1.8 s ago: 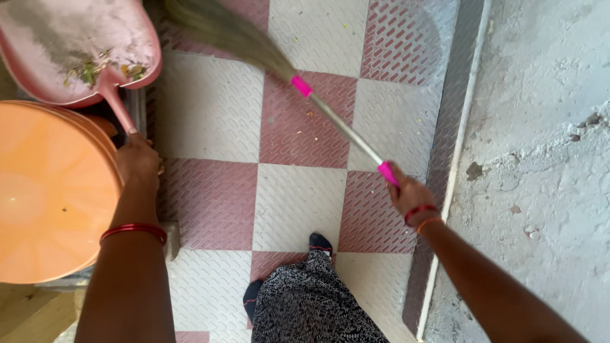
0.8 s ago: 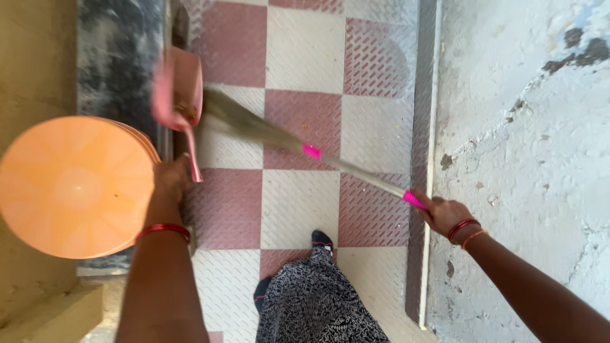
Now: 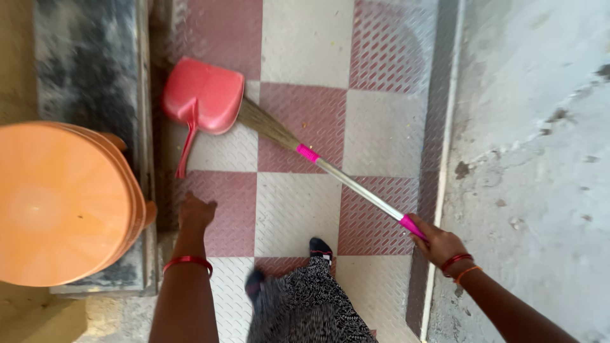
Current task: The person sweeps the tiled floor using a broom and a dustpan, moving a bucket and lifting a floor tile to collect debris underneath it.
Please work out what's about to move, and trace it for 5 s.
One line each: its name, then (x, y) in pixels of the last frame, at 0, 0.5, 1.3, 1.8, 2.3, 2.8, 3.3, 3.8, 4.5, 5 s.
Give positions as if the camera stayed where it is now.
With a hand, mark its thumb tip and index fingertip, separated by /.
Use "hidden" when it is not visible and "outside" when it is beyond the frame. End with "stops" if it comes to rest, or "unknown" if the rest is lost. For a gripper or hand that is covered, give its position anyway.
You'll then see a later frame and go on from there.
grass broom with pink and silver handle: (307, 153) (320, 159) (328, 165) (357, 167) (323, 204) (273, 227) (287, 220) (257, 171) (247, 197) (303, 71)
pink plastic dustpan: (202, 98) (202, 98) (201, 91) (188, 128) (208, 222) (196, 257) (196, 238) (201, 233) (123, 133) (100, 94)
left hand: (216, 203)/(185, 192) (200, 178)/(171, 162) (209, 167)/(201, 175) (208, 204)/(208, 214) (221, 274)/(216, 285) (207, 307)/(203, 318) (202, 302)/(198, 316) (203, 300)/(199, 313) (153, 262)/(158, 268) (131, 170)/(127, 182)
right hand: (411, 236)/(409, 215) (389, 213)/(398, 214) (370, 211)/(378, 210) (399, 240)/(412, 238) (401, 268)/(404, 260) (345, 267)/(336, 239) (357, 277)/(349, 246) (306, 224)/(303, 201) (319, 231)/(300, 208) (335, 147)/(341, 122)

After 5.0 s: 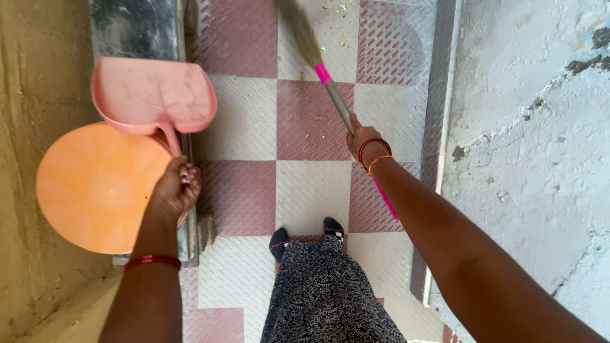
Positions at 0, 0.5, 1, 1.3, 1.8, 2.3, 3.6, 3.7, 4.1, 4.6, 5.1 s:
grass broom with pink and silver handle: (322, 73) (289, 81) (276, 94) (294, 75) (296, 80) (301, 125) (300, 262) (304, 233) (283, 152) (302, 100) (300, 90)
pink plastic dustpan: (155, 97) (131, 81) (143, 77) stops
round orange plastic stool: (111, 191) (111, 191) (111, 191) (111, 191) (101, 179) (130, 260) (181, 321) (177, 304) (142, 257) (123, 235) (142, 220)
left hand: (186, 159)/(185, 168) (172, 124)/(185, 133) (173, 128)/(163, 133) (106, 188)/(78, 204) (134, 222)/(151, 216) (135, 306)/(123, 301) outside outside/(165, 332) (138, 304)/(144, 280) (137, 280)/(140, 258) (185, 241)/(198, 227)
right hand: (350, 136)/(354, 114) (331, 135)/(331, 115) (318, 154)/(318, 132) (322, 145)/(327, 122) (331, 149)/(338, 129) (372, 219)/(373, 192) (385, 276)/(376, 250) (383, 254)/(380, 245) (355, 220)/(356, 204) (370, 148)/(376, 142) (365, 151)/(370, 139)

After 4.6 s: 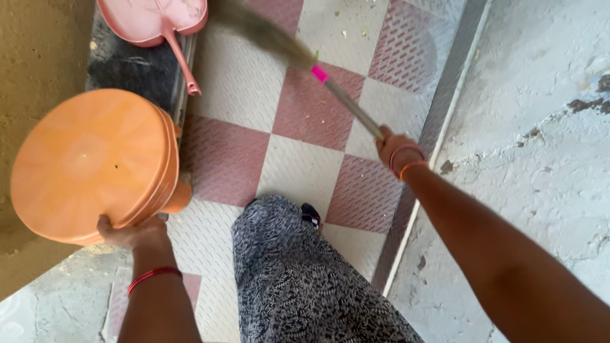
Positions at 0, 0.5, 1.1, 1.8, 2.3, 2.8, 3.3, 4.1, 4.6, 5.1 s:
grass broom with pink and silver handle: (319, 73) (319, 65) (381, 158) (326, 107) (401, 71) (400, 165) (439, 130) (389, 177) (389, 148) (313, 226)
round orange plastic stool: (95, 167) (117, 159) (128, 145) stops
left hand: (100, 217)/(108, 196) (159, 193)/(176, 182) (266, 195)/(330, 187) unknown
right hand: (375, 138)/(380, 135) (369, 140)/(375, 131) (479, 195)/(473, 177) (398, 187)/(393, 165) (411, 195)/(422, 175) (361, 232)/(380, 221) (380, 206)/(400, 193) (326, 225)/(344, 221) (274, 221)/(303, 213) (238, 282)/(261, 264)

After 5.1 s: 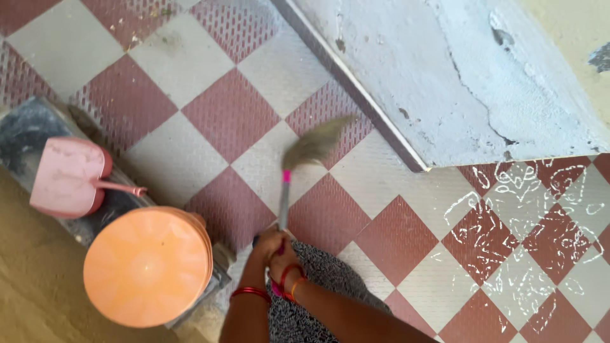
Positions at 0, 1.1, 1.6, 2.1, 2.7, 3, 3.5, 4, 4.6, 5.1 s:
grass broom with pink and silver handle: (287, 176) (237, 68) (232, 2) outside (235, 32) (202, 24) (176, 88) (151, 61) (125, 10) (115, 12)
left hand: (285, 235)/(287, 232) (243, 139)/(247, 144) (241, 83)/(242, 85) (242, 63)/(243, 63) (255, 79)/(259, 87) (242, 66)/(234, 58) (249, 104)/(251, 103) (243, 61)/(227, 71) (234, 32)/(220, 42) (206, 44)/(206, 45)
right hand: (273, 253)/(279, 230) (240, 149)/(245, 136) (246, 74)/(233, 77) (238, 58)/(233, 60) (247, 90)/(253, 76) (246, 66)/(240, 78) (259, 110)/(241, 100) (251, 56)/(229, 54) (241, 37)/(220, 24) (212, 51)/(199, 39)

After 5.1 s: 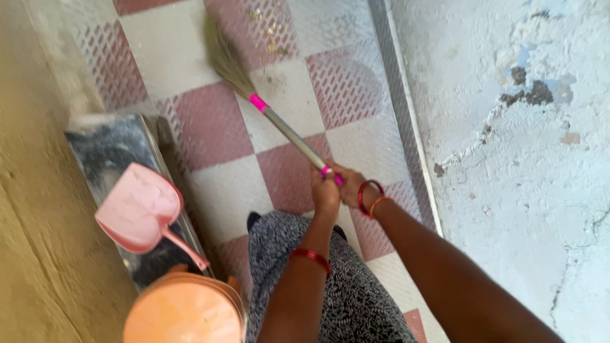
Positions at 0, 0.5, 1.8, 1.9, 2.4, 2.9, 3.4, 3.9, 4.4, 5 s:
grass broom with pink and silver handle: (257, 103) (201, 86) (301, 80) (283, 76) (322, 92) (357, 114) (241, 114) (300, 62) (258, 36) (264, 25)
left hand: (331, 171)/(328, 164) (257, 154)/(257, 147) (258, 184)/(238, 175) (260, 182)/(243, 172) (276, 177)/(263, 164) (271, 185)/(257, 173) (253, 180)/(241, 170) (230, 171)/(219, 163) (232, 157)/(220, 148) (243, 134)/(230, 126)
right hand: (333, 178)/(325, 157) (257, 168)/(250, 145) (333, 166)/(337, 140) (331, 169)/(332, 145) (339, 178)/(344, 156) (358, 204)/(370, 177) (272, 207)/(274, 180) (297, 170)/(309, 146) (309, 152)/(311, 124) (343, 132)/(337, 104)

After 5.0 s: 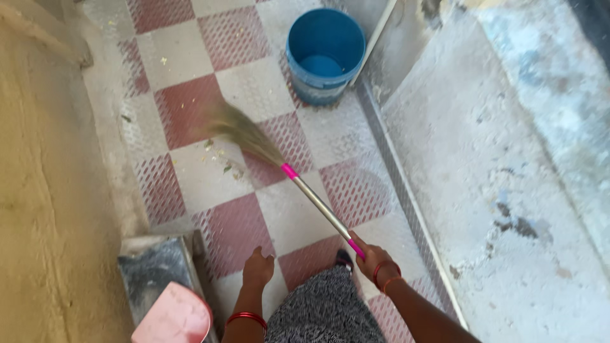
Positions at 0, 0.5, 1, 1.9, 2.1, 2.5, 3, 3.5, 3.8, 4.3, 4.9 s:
grass broom with pink and silver handle: (289, 171) (305, 133) (272, 109) outside outside outside outside outside outside outside outside
left hand: (271, 256)/(258, 247) (308, 212)/(295, 205) (304, 202)/(291, 197) (263, 130)/(253, 129) (265, 111)/(255, 113) (262, 94)/(252, 97) (262, 86)/(252, 89) (262, 68)/(252, 73) (254, 44)/(244, 50) (238, 27)/(230, 31) (183, 38)/(176, 44)
right hand: (359, 257)/(351, 231) (372, 214)/(364, 190) (334, 185)/(330, 161) (282, 51)/(285, 45) (261, 41)/(262, 40) outside/(270, 1) (293, 36)/(291, 34) (294, 2)/outside outside outside outside

